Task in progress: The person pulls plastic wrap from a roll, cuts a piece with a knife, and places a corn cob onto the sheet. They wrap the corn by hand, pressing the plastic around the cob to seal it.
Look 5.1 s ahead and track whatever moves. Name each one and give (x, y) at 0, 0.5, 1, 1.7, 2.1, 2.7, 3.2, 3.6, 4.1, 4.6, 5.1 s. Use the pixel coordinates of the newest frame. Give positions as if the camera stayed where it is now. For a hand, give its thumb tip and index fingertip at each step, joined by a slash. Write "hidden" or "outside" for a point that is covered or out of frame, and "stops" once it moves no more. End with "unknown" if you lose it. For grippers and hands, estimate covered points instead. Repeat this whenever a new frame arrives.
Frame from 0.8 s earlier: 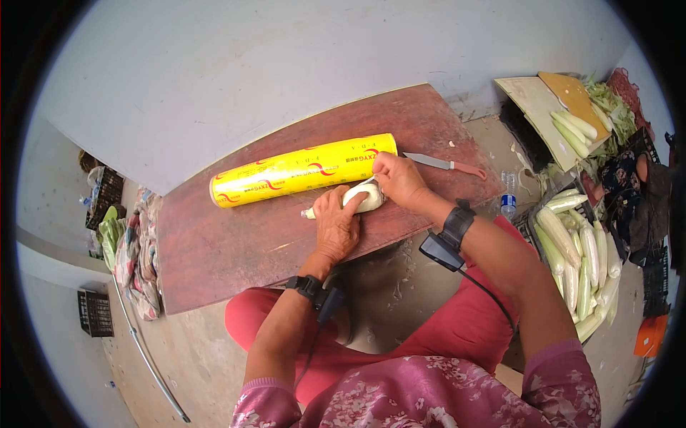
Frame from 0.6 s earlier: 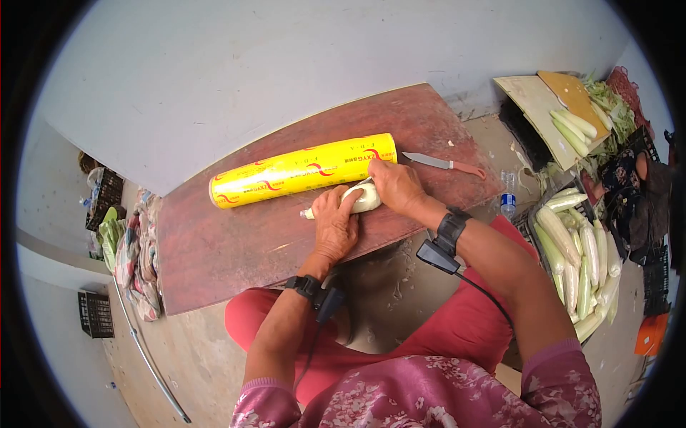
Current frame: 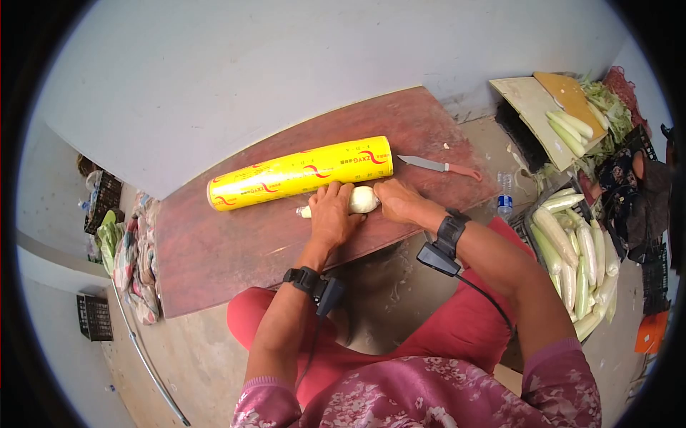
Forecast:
knife with pink handle: (442, 167) (442, 167) (442, 167) (442, 167) (442, 167) (433, 166) (446, 172) (403, 134) (327, 183) (331, 184) (331, 190)
right hand: (387, 198)/(382, 198) (370, 214)/(364, 191) (370, 211)/(367, 192) (366, 194)/(368, 190) (365, 178)/(365, 176) (432, 166)/(434, 155) (449, 180)/(454, 172) (421, 146)/(418, 143) (344, 182)/(340, 177) (353, 182)/(350, 179) (354, 189)/(348, 185)

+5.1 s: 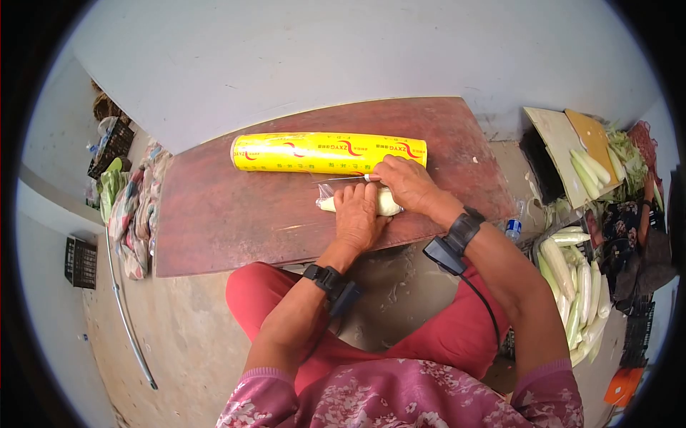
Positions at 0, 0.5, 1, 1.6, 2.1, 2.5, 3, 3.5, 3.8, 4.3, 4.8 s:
pale corn cob: (361, 202) (362, 203) (357, 204) (352, 212) (350, 214) (348, 213) (346, 218) (346, 223) (348, 221) (352, 219) (349, 215)
knife with pink handle: (363, 178) (363, 181) (389, 185) (465, 195) (408, 195) (352, 188) (372, 191) (454, 165) (464, 182) stops
left hand: (385, 218)/(376, 190) (386, 216)/(377, 191) (380, 220)/(370, 194) (374, 230)/(365, 204) (374, 229)/(365, 204) (372, 229)/(364, 198) (371, 235)/(363, 208) (371, 242)/(362, 213) (371, 241)/(365, 211) (368, 241)/(364, 205) (367, 228)/(361, 199)
right hand: (385, 181)/(379, 176) (381, 186)/(378, 182) (403, 189)/(400, 186) (480, 197)/(476, 195) (429, 201)/(421, 192) (373, 193)/(366, 187) (392, 195)/(387, 191) (463, 176)/(467, 172) (465, 182)/(474, 186) (383, 244)/(377, 206) (375, 234)/(376, 208)

